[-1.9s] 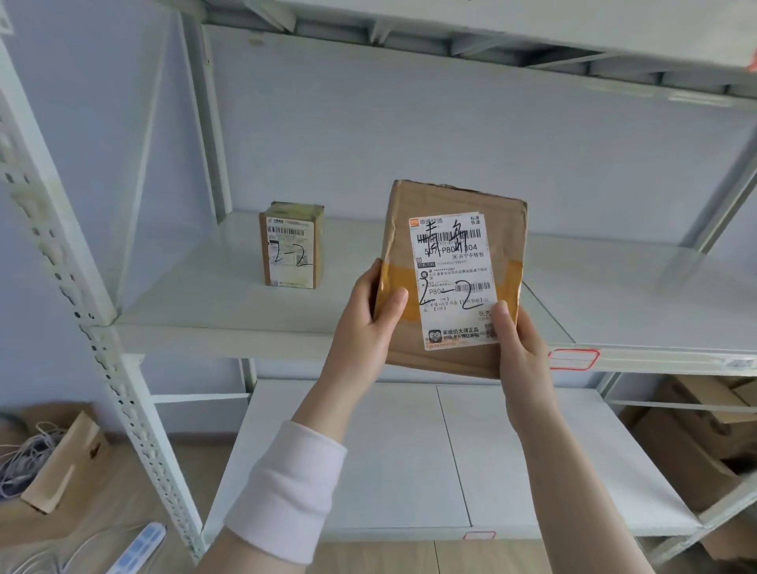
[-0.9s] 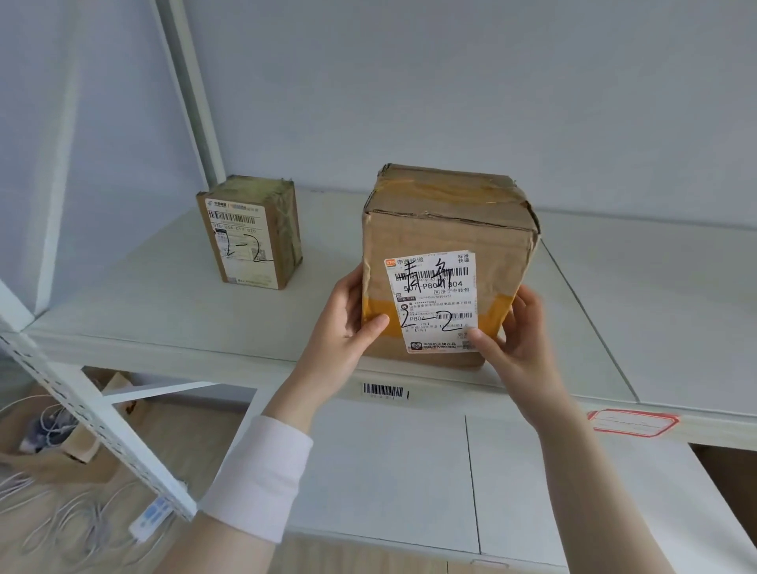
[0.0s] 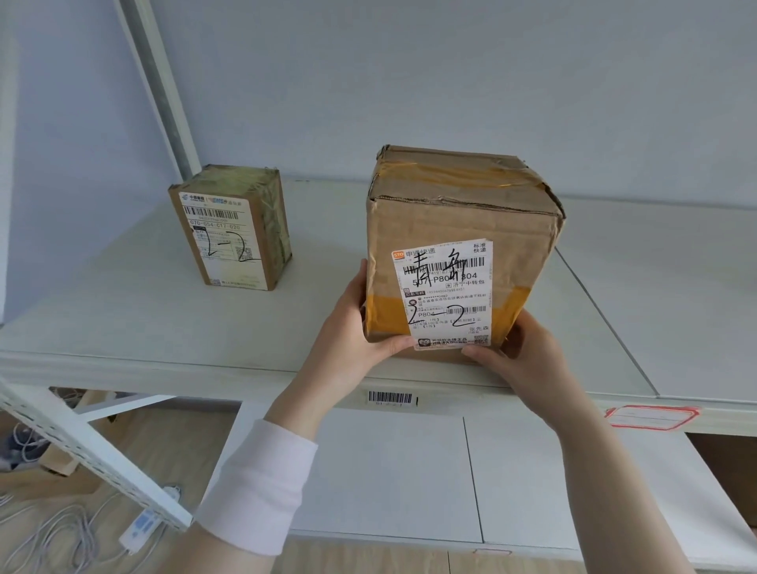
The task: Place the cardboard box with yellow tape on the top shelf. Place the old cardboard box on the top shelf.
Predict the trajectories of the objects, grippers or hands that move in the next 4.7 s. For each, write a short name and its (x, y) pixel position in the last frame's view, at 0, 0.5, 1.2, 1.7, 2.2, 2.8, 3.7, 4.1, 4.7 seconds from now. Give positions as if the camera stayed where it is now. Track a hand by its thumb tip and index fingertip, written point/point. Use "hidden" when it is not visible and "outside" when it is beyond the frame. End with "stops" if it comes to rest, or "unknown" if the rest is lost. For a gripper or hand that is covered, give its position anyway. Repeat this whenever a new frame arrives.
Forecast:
cardboard box with yellow tape: (459, 251) (442, 219) (435, 228) stops
left hand: (415, 337)/(385, 270) (408, 286)/(374, 230) (399, 286)/(347, 224) (354, 466)/(350, 420) outside outside unknown
right hand: (462, 351)/(477, 325) (447, 295)/(458, 271) (458, 300)/(498, 258) (466, 475)/(472, 423) outside outside unknown

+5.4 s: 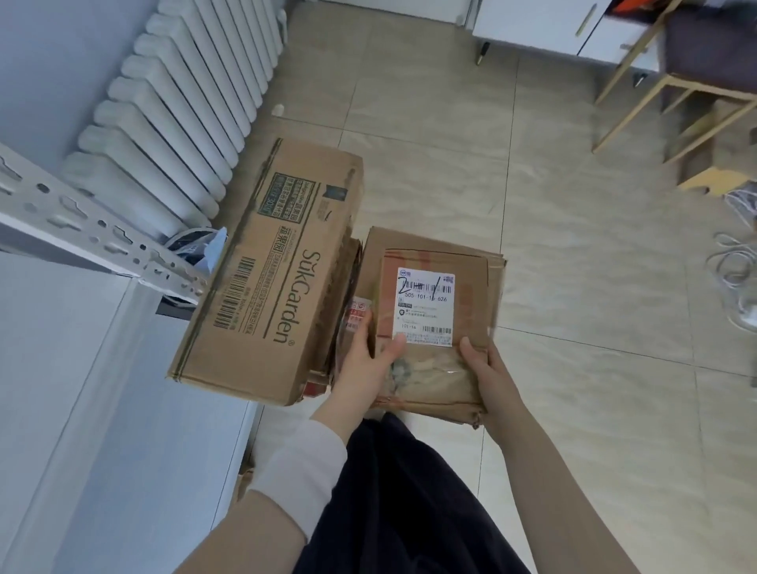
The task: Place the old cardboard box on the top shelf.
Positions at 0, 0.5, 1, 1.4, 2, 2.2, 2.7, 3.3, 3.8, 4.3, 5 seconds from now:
old stained cardboard box with red print: (431, 325) (528, 336) outside outside outside outside hidden hidden hidden hidden hidden
left hand: (407, 331)/(370, 303) (499, 331)/(472, 290) outside outside outside outside unknown
right hand: (454, 337)/(459, 322) (548, 366)/(555, 340) outside outside outside outside unknown

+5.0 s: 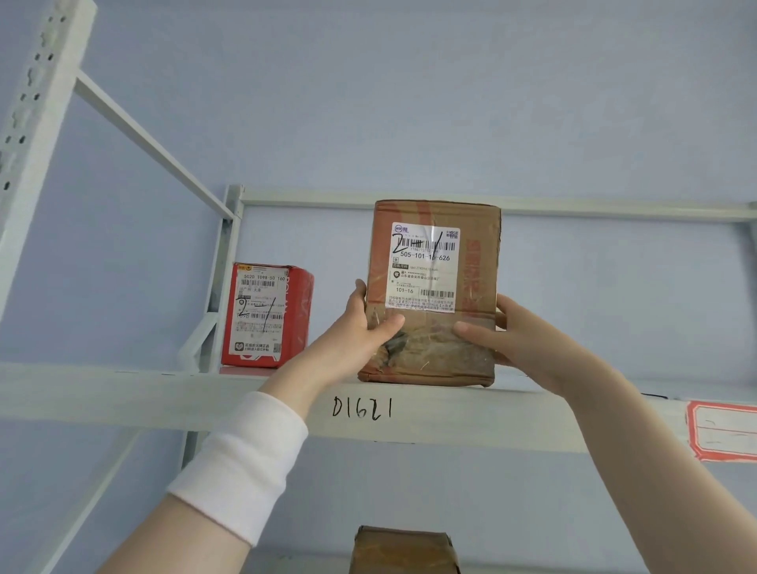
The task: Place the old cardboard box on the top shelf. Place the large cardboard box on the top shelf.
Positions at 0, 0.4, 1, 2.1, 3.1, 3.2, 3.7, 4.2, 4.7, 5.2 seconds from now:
old stained cardboard box with red print: (432, 292) (431, 291) (424, 306) (427, 323) stops
left hand: (402, 313)/(379, 280) (405, 330)/(387, 307) (406, 341)/(379, 337) (386, 335)/(355, 330) unknown
right hand: (449, 326)/(456, 297) (450, 335)/(462, 306) (439, 350)/(445, 333) (449, 340)/(485, 313) unknown

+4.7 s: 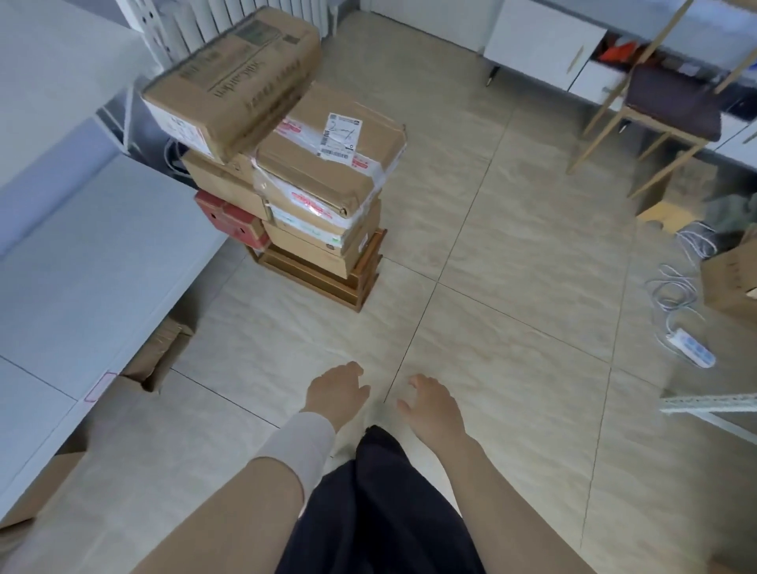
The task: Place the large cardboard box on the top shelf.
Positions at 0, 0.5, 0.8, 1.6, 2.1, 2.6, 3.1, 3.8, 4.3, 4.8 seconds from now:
large flat cardboard box with white and red tape: (331, 151) (331, 151) (331, 151) (332, 147) (334, 150) (393, 156) (547, 284) outside hidden hidden
left hand: (365, 381)/(359, 365) (313, 249)/(308, 241) (278, 179)/(276, 173) (284, 121)/(277, 116) (290, 129)/(285, 121) (356, 120)/(354, 108) (525, 222)/(527, 209) outside unknown
right hand: (401, 396)/(407, 374) (351, 250)/(361, 239) (336, 186)/(349, 184) (363, 167)/(385, 185) (364, 168)/(388, 183) (422, 191)/(444, 211) (573, 350)/(590, 376) outside unknown

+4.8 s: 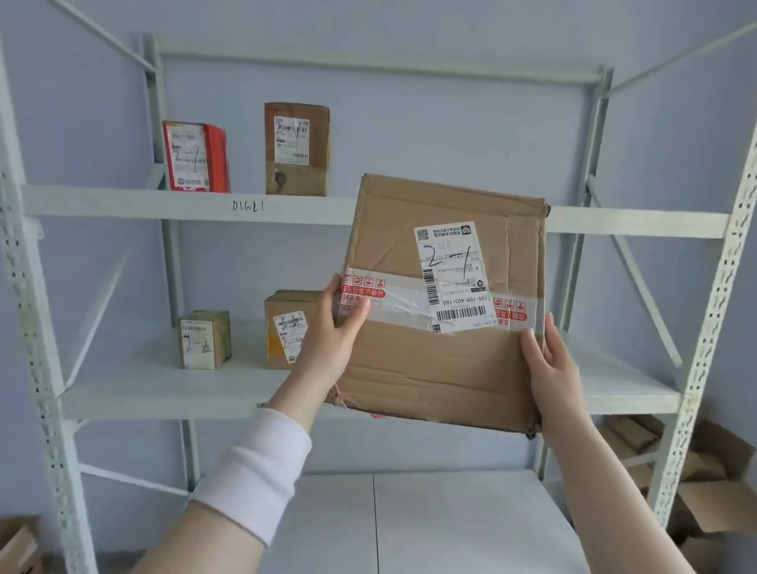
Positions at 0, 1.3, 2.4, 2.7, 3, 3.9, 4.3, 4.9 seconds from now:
large flat cardboard box with white and red tape: (441, 304) (426, 128) (418, 145) (410, 149) (409, 150) (436, 149) stops
left hand: (364, 293)/(341, 270) (382, 130)/(355, 114) (386, 177)/(378, 170) (381, 181)/(374, 175) (381, 181)/(375, 175) (409, 165)/(380, 155) (417, 176)/(396, 177) (379, 326)/(348, 309)
right hand: (524, 326)/(542, 307) (463, 143)/(471, 135) (448, 184)/(455, 181) (439, 188)/(447, 185) (437, 188)/(445, 185) (447, 179)/(463, 176) (436, 188)/(451, 172) (385, 346)/(379, 307)

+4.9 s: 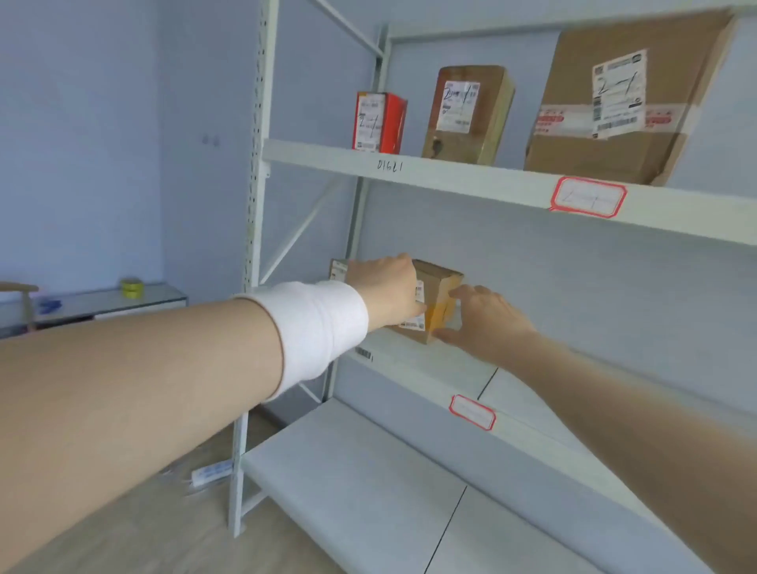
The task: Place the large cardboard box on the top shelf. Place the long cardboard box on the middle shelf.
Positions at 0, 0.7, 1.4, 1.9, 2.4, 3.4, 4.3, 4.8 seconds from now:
left hand: (426, 301)/(404, 274) outside unknown
right hand: (430, 328)/(451, 288) outside unknown

